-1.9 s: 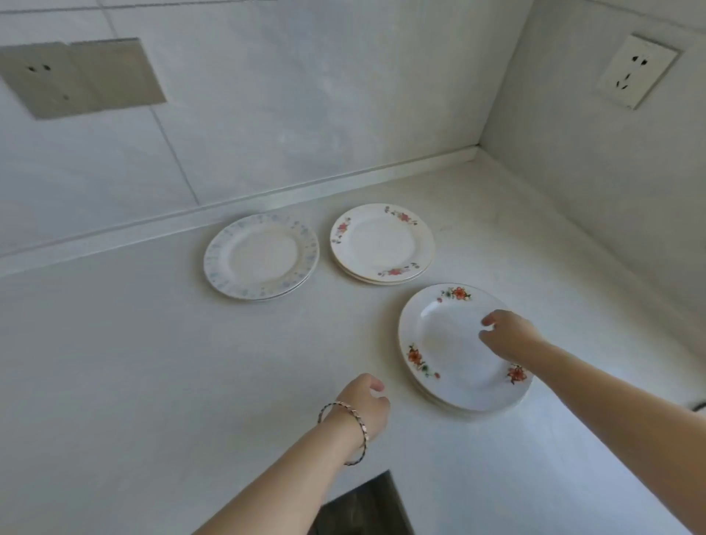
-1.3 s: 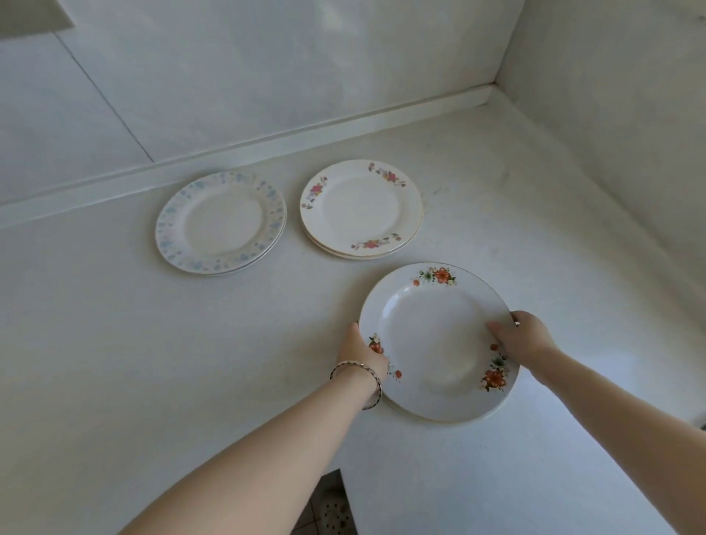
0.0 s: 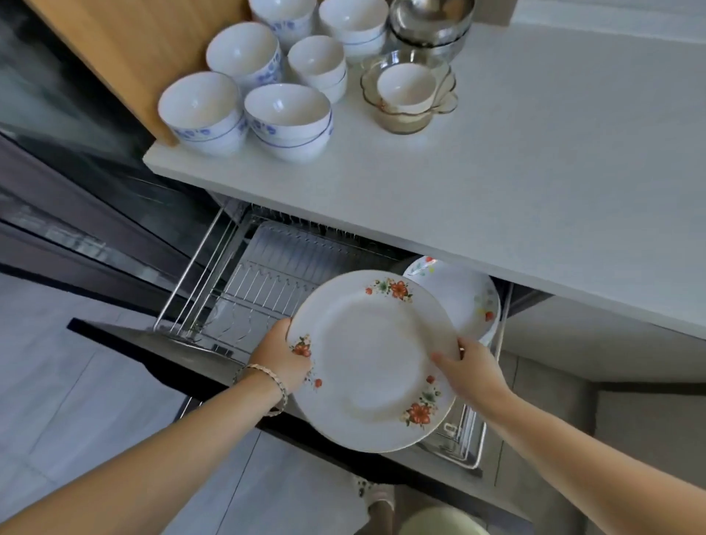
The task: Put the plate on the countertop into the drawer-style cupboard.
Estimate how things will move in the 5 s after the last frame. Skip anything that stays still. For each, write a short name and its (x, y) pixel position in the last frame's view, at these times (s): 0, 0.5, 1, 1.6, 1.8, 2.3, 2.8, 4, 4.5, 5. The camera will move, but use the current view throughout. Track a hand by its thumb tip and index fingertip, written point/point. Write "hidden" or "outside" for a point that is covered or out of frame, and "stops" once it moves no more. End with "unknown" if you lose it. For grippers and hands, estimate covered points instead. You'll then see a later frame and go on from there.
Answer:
white plates with orange flowers: (373, 361) (310, 310) (329, 286) (328, 280) stops
left hand: (303, 358)/(307, 331) (265, 307)/(267, 299) (301, 271)/(302, 264) (299, 264)/(303, 258) (301, 270)/(299, 261) (319, 286)/(320, 295) (626, 384)/(647, 407) outside outside (703, 181)/outside
right hand: (433, 349)/(437, 346) (350, 323)/(355, 315) (352, 321)/(361, 314) (344, 318)/(353, 303) (348, 313)/(359, 313) (361, 336)/(366, 345) outside outside outside outside

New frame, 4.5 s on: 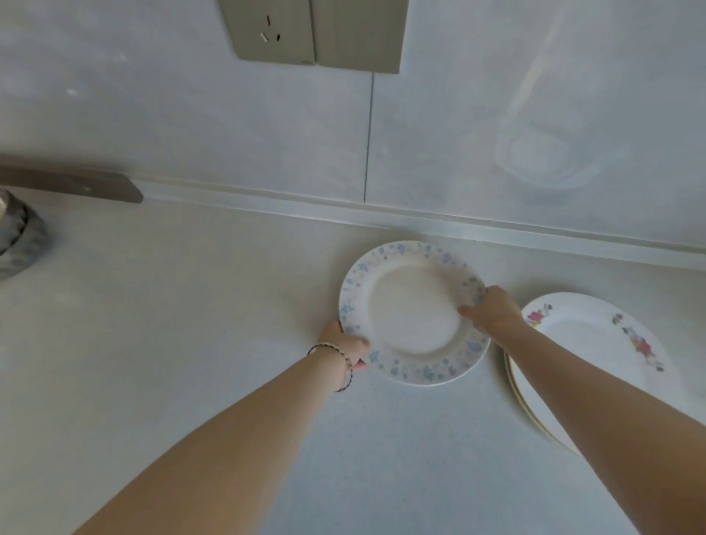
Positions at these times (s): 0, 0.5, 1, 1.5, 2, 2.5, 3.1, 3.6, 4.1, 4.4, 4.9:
plates with blue patterned rim: (415, 312) (260, 433) outside outside outside outside outside outside outside stops
left hand: (369, 347)/(360, 331) (177, 487)/(161, 479) outside outside outside outside outside outside outside outside outside
right hand: (460, 307)/(480, 303) (328, 416)/(353, 389) outside outside outside outside outside outside outside outside outside

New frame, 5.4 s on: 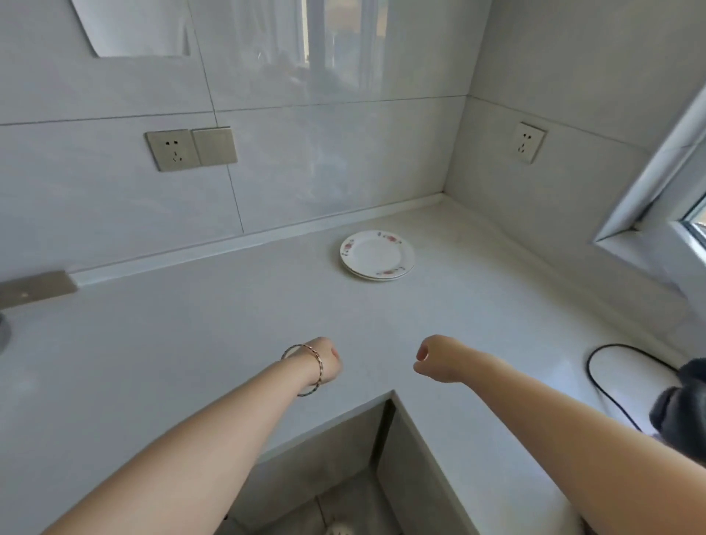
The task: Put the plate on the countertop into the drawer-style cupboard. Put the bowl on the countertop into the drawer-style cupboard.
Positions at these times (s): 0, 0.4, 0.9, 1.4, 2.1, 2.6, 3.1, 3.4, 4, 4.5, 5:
white plates with pink flowers: (376, 255) (376, 255) (377, 255) (373, 266) (246, 445) outside outside outside outside outside outside
left hand: (332, 361)/(337, 370) (330, 280)/(330, 280) (351, 268)/(346, 261) (341, 284)/(335, 269) (206, 534)/(177, 514) outside outside outside outside outside outside
right hand: (417, 359)/(423, 358) (399, 277)/(403, 278) (401, 270)/(411, 273) (403, 286)/(408, 283) (309, 426)/(308, 400) outside outside outside outside outside outside

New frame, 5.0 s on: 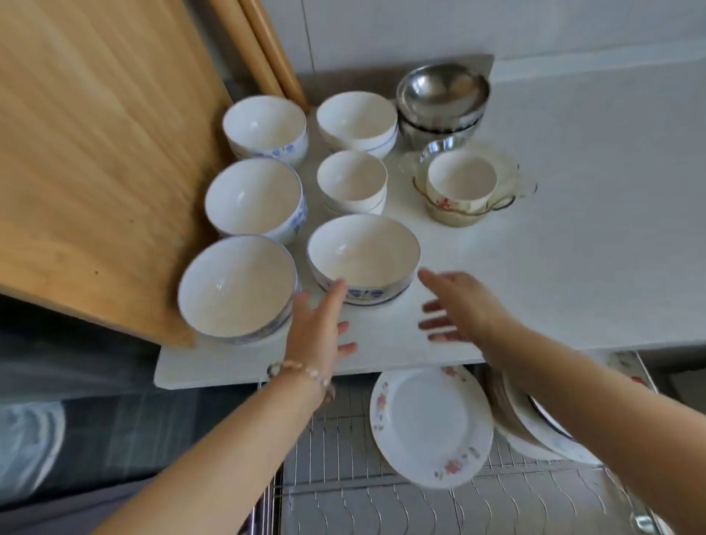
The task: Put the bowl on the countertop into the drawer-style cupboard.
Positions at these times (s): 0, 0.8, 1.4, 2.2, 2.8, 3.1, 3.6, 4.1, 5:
stacked white bowls with blue flowers: (364, 258) (553, 466) outside (629, 514) (640, 517) (626, 493) stops
stacked white bowls with blue flowers: (238, 288) (238, 288) (238, 288) (238, 288) (238, 288) (238, 288) (238, 288) (310, 320) outside
left hand: (343, 280)/(323, 282) (520, 481)/(501, 412) outside/(572, 518) (588, 526)/(578, 486) (594, 513)/(566, 493) (529, 455)/(532, 449) (225, 316)/(237, 339) (267, 340)/(260, 326) outside/(608, 510)
right hand: (415, 273)/(418, 286) (620, 473)/(593, 408) outside/(666, 509) outside/(669, 488) outside/(695, 513) (645, 490)/(619, 474) (281, 292)/(310, 285) (356, 336)/(341, 307) outside

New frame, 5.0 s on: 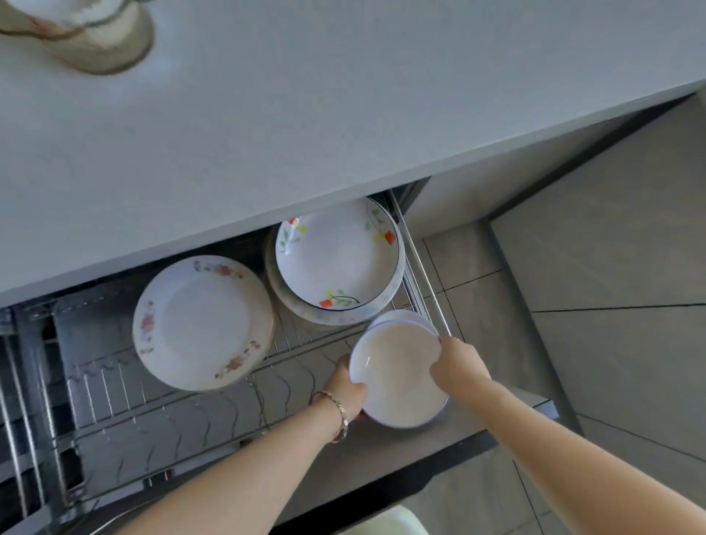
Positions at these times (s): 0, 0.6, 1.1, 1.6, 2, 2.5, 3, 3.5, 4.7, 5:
stacked white bowls with blue flowers: (399, 374) (404, 358) (402, 358) (402, 357) (377, 365) stops
stacked white bowls with blue flowers: outside outside outside outside outside outside outside (110, 400) (306, 390) (307, 387)
left hand: (359, 391)/(363, 359) (366, 366)/(365, 326) (365, 374)/(362, 336) (371, 364)/(352, 342) (166, 310)/(181, 299) outside outside (64, 413)/(71, 354) (278, 413)/(279, 400) (282, 395)/(277, 395)
right hand: (446, 364)/(435, 350) (417, 321)/(405, 312) (420, 316)/(401, 314) (419, 323)/(411, 308) (252, 300)/(253, 293) outside outside (155, 367)/(144, 333) (341, 372)/(342, 356) (332, 382)/(342, 352)

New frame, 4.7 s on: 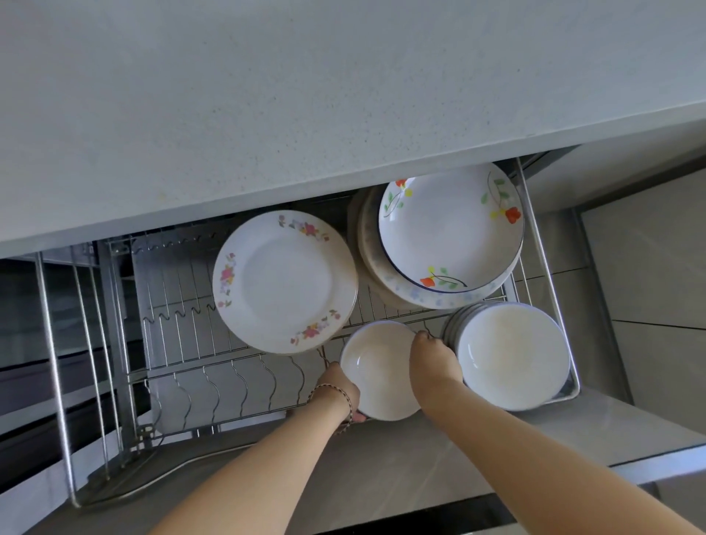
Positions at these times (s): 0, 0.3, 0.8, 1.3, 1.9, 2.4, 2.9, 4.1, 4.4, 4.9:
small stacked bowls with red pattern: outside outside outside outside outside (98, 384) (285, 409) (291, 401) (291, 401) hidden
left hand: (352, 390)/(350, 376) (362, 373)/(351, 370) (162, 267)/(186, 260) outside outside (102, 381)/(90, 321) (260, 414)/(275, 373) (279, 383)/(272, 367) (187, 263)/(200, 260) (69, 143)/(76, 136)
right hand: (428, 359)/(427, 341) (421, 368)/(431, 336) (264, 245)/(262, 229) outside/(18, 31) outside (167, 348)/(175, 292) (320, 396)/(314, 364) (353, 350)/(345, 345) (286, 182)/(280, 183) outside

